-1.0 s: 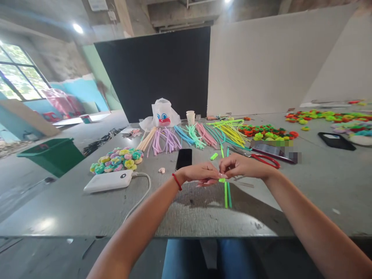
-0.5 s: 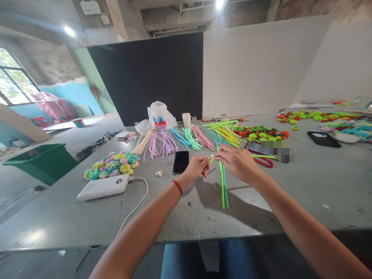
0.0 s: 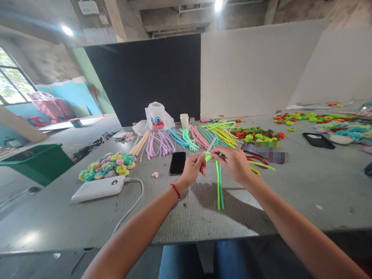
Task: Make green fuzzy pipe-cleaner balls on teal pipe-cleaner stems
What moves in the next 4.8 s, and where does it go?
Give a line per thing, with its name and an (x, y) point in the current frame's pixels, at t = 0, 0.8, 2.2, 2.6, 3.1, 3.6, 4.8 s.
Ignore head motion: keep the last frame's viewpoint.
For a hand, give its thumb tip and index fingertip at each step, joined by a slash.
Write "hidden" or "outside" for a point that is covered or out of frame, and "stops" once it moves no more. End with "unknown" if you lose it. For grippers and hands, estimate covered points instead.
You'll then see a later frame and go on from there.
left hand: (206, 153)/(206, 167) (204, 151)/(200, 167) (212, 160)/(205, 161) (211, 158)/(205, 163) (210, 156)/(211, 164) (210, 159)/(204, 162) (208, 153)/(210, 164)

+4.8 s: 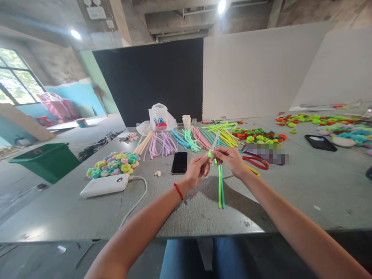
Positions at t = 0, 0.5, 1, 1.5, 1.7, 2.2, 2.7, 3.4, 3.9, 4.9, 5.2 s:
left hand: (208, 153)/(210, 164) (212, 157)/(208, 163) (211, 155)/(210, 161) (211, 158)/(210, 165) (211, 156)/(210, 166) (211, 160)/(207, 164) (212, 158)/(211, 164) (212, 161)/(210, 170) stops
right hand: (211, 153)/(210, 157) (212, 152)/(211, 157) (212, 151)/(211, 156) (214, 152)/(213, 157) (214, 151)/(210, 154) (213, 152)/(211, 156) (213, 152)/(210, 153) (214, 153)/(213, 158) (215, 153)/(218, 160) (217, 151)/(215, 155) (216, 151)/(214, 152)

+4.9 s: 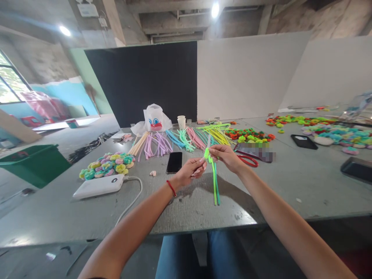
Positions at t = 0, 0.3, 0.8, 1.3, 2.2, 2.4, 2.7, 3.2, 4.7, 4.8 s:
lime green pipe cleaner: (207, 153) (207, 153) (207, 153) (206, 156) (206, 153) (207, 153) (207, 153) (207, 154) (203, 167) (202, 166)
translucent plastic rod: (208, 146) (209, 146) (208, 146) (208, 149) (208, 147) (208, 147) (209, 148) (209, 150) (202, 178) (201, 176)
left hand: (207, 159)/(205, 168) (206, 162)/(205, 164) (206, 161)/(206, 171) (206, 164)/(201, 168) (206, 162)/(201, 166) (207, 163)/(203, 168) (203, 161)/(205, 167) (206, 160)/(204, 164) (208, 168)/(207, 168) (207, 167)/(206, 168)
right hand: (210, 151)/(208, 154) (209, 150)/(207, 152) (210, 151)/(207, 152) (208, 151)/(209, 157) (207, 149)/(207, 153) (209, 149)/(209, 153) (211, 149)/(209, 152) (208, 148)/(209, 152) (202, 162)/(202, 163) (203, 158)/(200, 156)

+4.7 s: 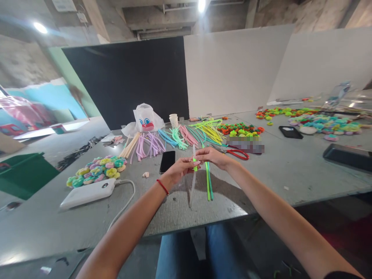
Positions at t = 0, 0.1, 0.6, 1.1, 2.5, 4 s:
lime green pipe cleaner: (195, 164) (194, 163) (182, 152) (175, 148) (171, 148) (172, 147)
translucent plastic rod: (194, 175) (194, 173) (193, 158) (186, 152) (179, 149) (181, 149)
scissors with red and yellow handles: (232, 153) (232, 153) (227, 154) (222, 148) (197, 149) (196, 152)
left hand: (199, 165)/(200, 165) (199, 164)/(198, 165) (188, 151)/(185, 152) (179, 145)/(176, 148) (168, 145)/(170, 149) (168, 141)/(169, 148)
right hand: (194, 159)/(194, 161) (194, 155)/(192, 153) (225, 160)/(229, 150) (217, 148)/(221, 146) (197, 156)/(199, 145) (198, 157)/(198, 150)

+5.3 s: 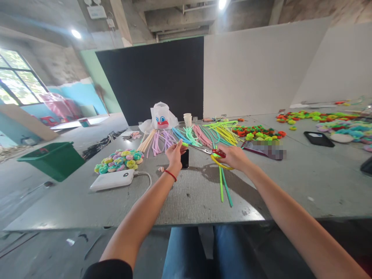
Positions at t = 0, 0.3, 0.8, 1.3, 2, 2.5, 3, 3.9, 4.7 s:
translucent plastic rod: (194, 148) (195, 148) (193, 146) (192, 146) (191, 146) (190, 147) (192, 147) (198, 151) (197, 156)
scissors with red and yellow handles: (212, 153) (214, 156) (211, 154) (213, 150) (217, 149) (224, 142) (234, 139) (212, 153) (217, 150)
left hand: (183, 139)/(183, 145) (183, 138)/(183, 144) (186, 140)/(183, 145) (187, 142)/(186, 147) (190, 141)/(188, 147) (186, 141)/(185, 148) (185, 139)/(185, 146) (195, 150)/(194, 149) (194, 147)/(191, 151)
right hand: (214, 158)/(220, 155) (211, 161)/(218, 159) (213, 159)/(217, 156) (213, 154)/(217, 150) (212, 149)/(219, 150) (224, 136)/(217, 144) (224, 139)/(223, 145) (215, 156)/(217, 151) (221, 153)/(221, 148)

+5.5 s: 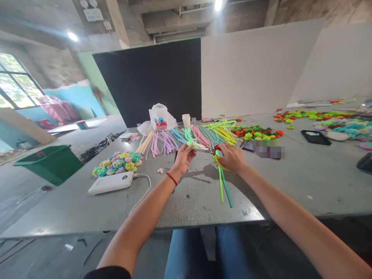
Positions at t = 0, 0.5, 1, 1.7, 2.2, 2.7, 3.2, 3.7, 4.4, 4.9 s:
lime green pipe cleaner: (193, 146) (187, 143) (187, 143) (185, 144) (183, 144) (181, 144) (180, 144) (180, 144) (180, 143) (185, 145)
translucent plastic rod: (201, 150) (198, 154) (197, 151) (194, 151) (195, 152) (191, 148) (189, 148) (189, 148) (189, 147) (193, 150)
scissors with red and yellow handles: (214, 152) (218, 149) (215, 152) (213, 153) (211, 157) (212, 159) (211, 158) (209, 157) (216, 155) (211, 159)
left hand: (195, 145)/(192, 147) (188, 141)/(186, 146) (189, 142)/(187, 147) (189, 143)/(188, 149) (188, 142)/(187, 149) (186, 142)/(186, 150) (186, 141)/(186, 150) (185, 142)/(185, 150) (185, 141)/(186, 150) (192, 144)/(192, 151)
right hand: (216, 154)/(216, 149) (219, 153)/(221, 148) (216, 154)/(220, 149) (215, 155)/(219, 152) (207, 161)/(217, 160) (207, 162)/(215, 168) (204, 164)/(213, 167) (211, 160)/(216, 160) (207, 158)/(218, 162) (202, 161)/(213, 164)

